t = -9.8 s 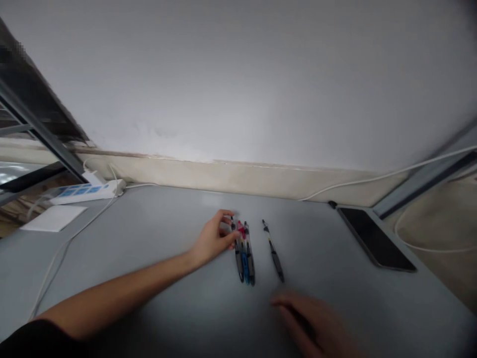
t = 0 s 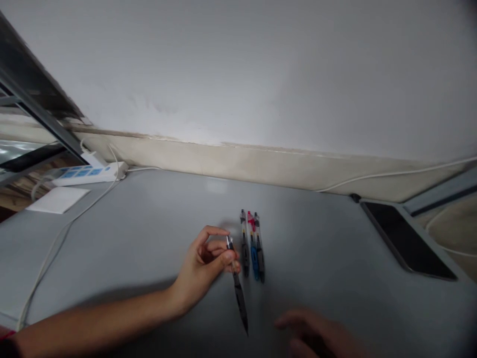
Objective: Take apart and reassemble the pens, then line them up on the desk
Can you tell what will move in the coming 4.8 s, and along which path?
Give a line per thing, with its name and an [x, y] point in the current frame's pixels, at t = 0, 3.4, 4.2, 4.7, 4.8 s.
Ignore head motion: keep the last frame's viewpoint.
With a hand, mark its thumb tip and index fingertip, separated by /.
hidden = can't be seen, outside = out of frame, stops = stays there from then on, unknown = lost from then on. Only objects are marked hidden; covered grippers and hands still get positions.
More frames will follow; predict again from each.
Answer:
black pen with grey grip: [244, 244] [244, 244] [267, 253] [276, 257] [277, 258]
black pen with grey grip: [237, 282] [241, 244] [261, 253] [269, 258] [270, 259]
pen with blue grip and red top: [253, 246] [253, 246] [253, 246] [281, 258] [283, 259]
black pen with grey grip: [259, 247] [259, 247] [259, 247] [288, 259] [289, 260]
left hand: [235, 251]/[228, 238] [232, 256]/[243, 245] [240, 276]/[264, 261] [246, 310]/[276, 276] [247, 314]/[275, 277]

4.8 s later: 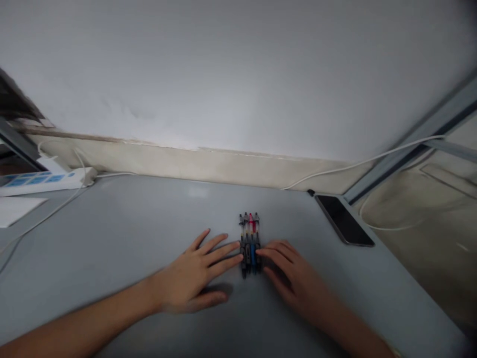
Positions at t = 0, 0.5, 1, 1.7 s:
left hand: [224, 297]/[246, 258] [225, 294]/[244, 256] [224, 279]/[240, 250] [221, 277]/[242, 250]
right hand: [269, 266]/[254, 257] [267, 264]/[253, 253] [270, 252]/[266, 244] [276, 248]/[271, 248]

